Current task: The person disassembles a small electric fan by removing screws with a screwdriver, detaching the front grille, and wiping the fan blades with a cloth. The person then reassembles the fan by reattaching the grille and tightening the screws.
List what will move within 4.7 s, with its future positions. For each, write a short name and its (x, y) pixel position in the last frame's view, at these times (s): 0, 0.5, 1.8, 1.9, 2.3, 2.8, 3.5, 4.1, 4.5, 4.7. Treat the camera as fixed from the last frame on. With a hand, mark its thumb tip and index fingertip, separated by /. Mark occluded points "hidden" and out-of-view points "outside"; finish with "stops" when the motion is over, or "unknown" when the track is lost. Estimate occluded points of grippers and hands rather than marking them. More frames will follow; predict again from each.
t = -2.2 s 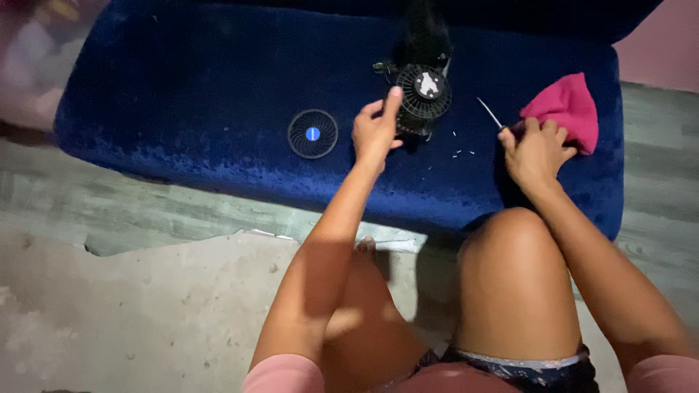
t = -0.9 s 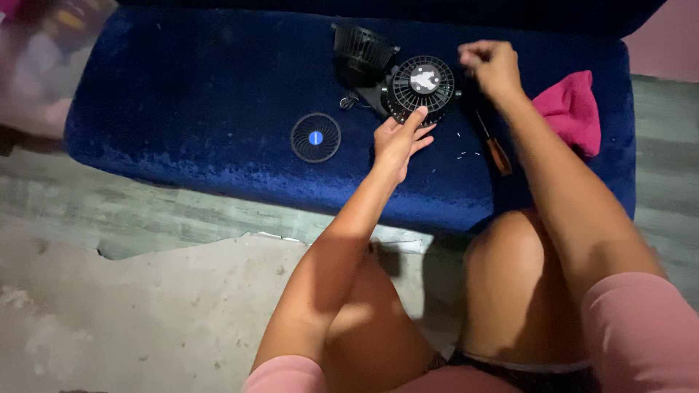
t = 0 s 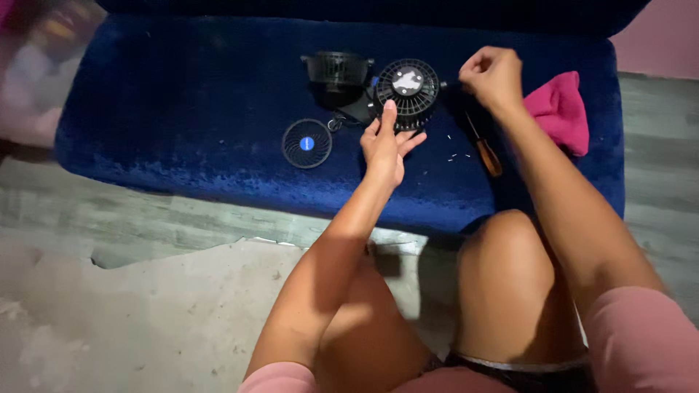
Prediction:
small silver screw: (461, 83) (478, 89) (421, 119) (435, 110) (450, 93) (449, 92) (446, 83) (434, 112) (434, 105) (433, 105)
left hand: (390, 104)/(401, 109) (388, 103)/(393, 116) (387, 114)/(389, 124) (370, 106)/(371, 124) (395, 99)/(386, 91) (411, 92)/(407, 104) (401, 89)/(386, 129) (399, 88)/(390, 130) (409, 83)/(393, 127) (409, 80)/(396, 125)
right hand: (465, 72)/(466, 70) (480, 89)/(479, 85) (427, 117)/(429, 117) (440, 107)/(441, 107) (452, 90)/(453, 93) (450, 91)/(452, 92) (449, 80)/(450, 81) (439, 111)/(443, 112) (437, 104)/(440, 104) (437, 105)/(439, 103)

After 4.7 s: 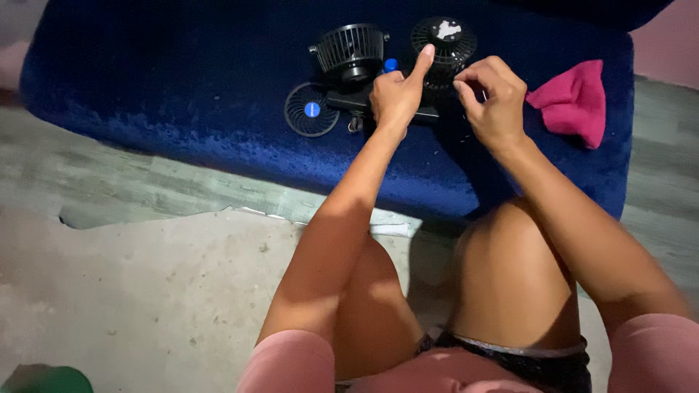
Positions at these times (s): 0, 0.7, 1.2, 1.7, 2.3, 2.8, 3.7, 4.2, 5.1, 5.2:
orange-handled screwdriver: hidden hidden hidden hidden (503, 114) (569, 38) (505, 47) (504, 48) (495, 64) (500, 52)
left hand: (432, 51)/(410, 101) (437, 51)/(415, 101) (432, 52)/(417, 100) (430, 53)/(412, 103) (431, 58)/(413, 105) (432, 60)/(412, 105) (432, 61)/(409, 107) stops
right hand: (459, 81)/(462, 79) (457, 86)/(460, 83) (451, 86)/(457, 92) (470, 97)/(473, 70) (509, 134)/(502, 103) (580, 56)/(603, 33) (516, 38)/(543, 11) (515, 41)/(539, 15) (495, 67)/(514, 46) (502, 73)/(511, 45)

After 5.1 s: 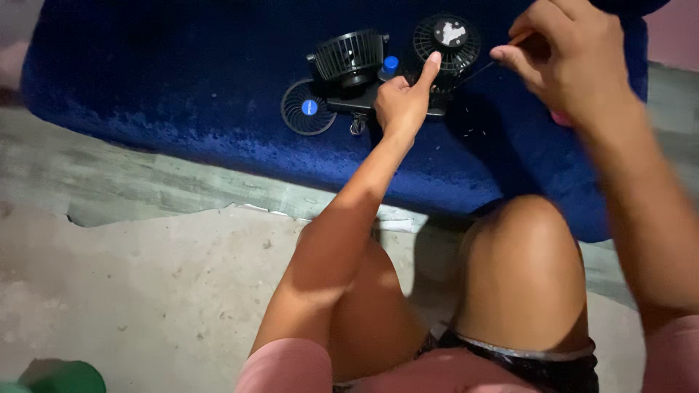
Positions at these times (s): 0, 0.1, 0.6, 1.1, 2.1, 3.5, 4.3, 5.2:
orange-handled screwdriver: (499, 58) (504, 45) (493, 49) (487, 49) (481, 43) (490, 44) (491, 45) (486, 53)
right hand: (499, 61)/(520, 38) (507, 67)/(516, 38) (496, 62)/(511, 33) (479, 63)/(500, 36) (475, 65)/(491, 19) (484, 59)/(501, 32) (480, 58)/(505, 35) (484, 66)/(506, 42)

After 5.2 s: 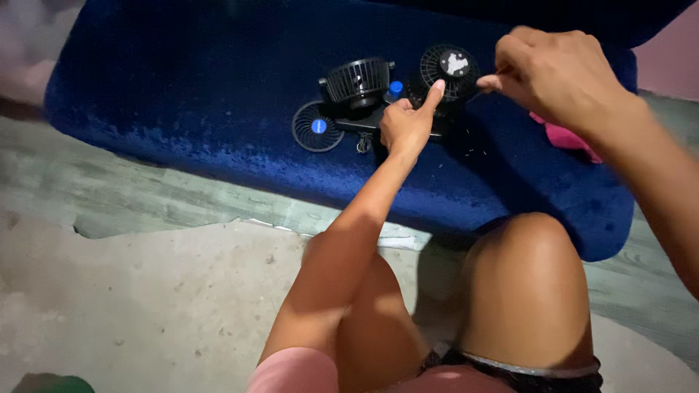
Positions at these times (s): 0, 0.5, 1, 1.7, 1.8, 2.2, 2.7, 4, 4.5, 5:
orange-handled screwdriver: (488, 80) (490, 78) (496, 80) (489, 86) (486, 88) (479, 97) (488, 85) (497, 93) (507, 107) (526, 91)
right hand: (486, 92)/(507, 70) (489, 94)/(505, 60) (480, 100)/(511, 66) (488, 99)/(500, 70) (493, 95)/(498, 72) (484, 93)/(526, 76) (484, 100)/(516, 75) (483, 103)/(505, 79) (516, 83)/(543, 91) (537, 92)/(540, 95)

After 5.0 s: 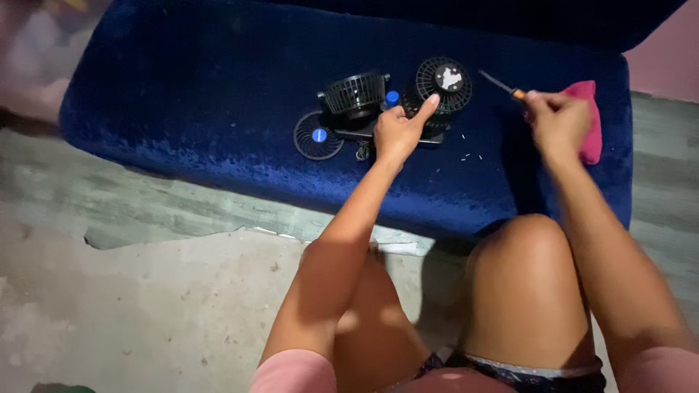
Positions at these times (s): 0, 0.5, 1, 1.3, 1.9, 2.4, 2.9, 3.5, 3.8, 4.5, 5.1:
orange-handled screwdriver: (516, 93) (494, 107) (496, 111) stops
left hand: (437, 99)/(420, 128) (419, 93)/(406, 108) (377, 105)/(367, 127) (403, 101)/(394, 112) (427, 123)/(413, 117) (426, 124)/(413, 109) (415, 91)/(412, 98) (436, 123)/(429, 123) (427, 132)/(414, 124) (429, 135)/(419, 129) (451, 158)/(447, 153)
right hand: (531, 94)/(534, 97) (495, 100)/(511, 87) (440, 99)/(462, 59) (447, 90)/(451, 44) (455, 74)/(446, 34) (465, 75)/(450, 41) (457, 69)/(432, 44) (460, 62)/(465, 45) (461, 58)/(452, 49) (427, 100)/(450, 44) (432, 70)/(447, 28)

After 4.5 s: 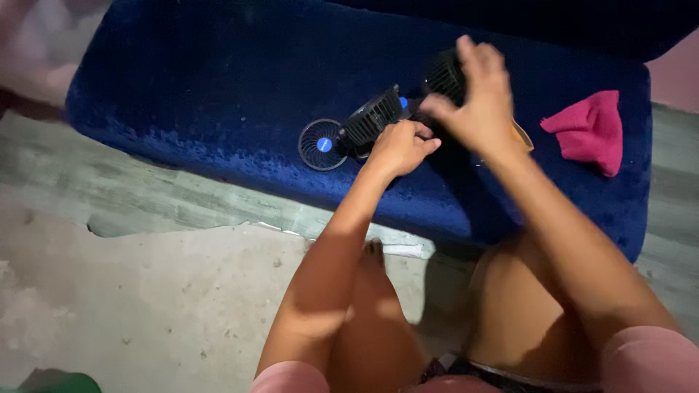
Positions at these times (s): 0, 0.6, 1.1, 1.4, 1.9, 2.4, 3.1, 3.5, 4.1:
black twin-head electric fan: (413, 106) (415, 100) (402, 86) (399, 91) (406, 84) (407, 84) (408, 87) stops
pink cloth: (589, 131) (589, 131) (589, 131) (589, 131) (589, 131) (589, 131) (589, 131) (589, 131) (435, 77)
left hand: (437, 142)/(428, 135) (460, 167)/(455, 161) (367, 80)/(378, 88) (386, 102)/(373, 94) (399, 112)/(381, 104) (410, 115)/(395, 94) (404, 109)/(394, 105) (401, 101)/(400, 84) (411, 101)/(408, 89)
right hand: (437, 106)/(465, 51) (445, 76)/(462, 34) (413, 47)/(398, 4) (410, 33)/outside (448, 106)/(415, 67) (453, 95)/(436, 62) (449, 98)/(444, 78) (534, 106)/(574, 69) (441, 99)/(440, 82)

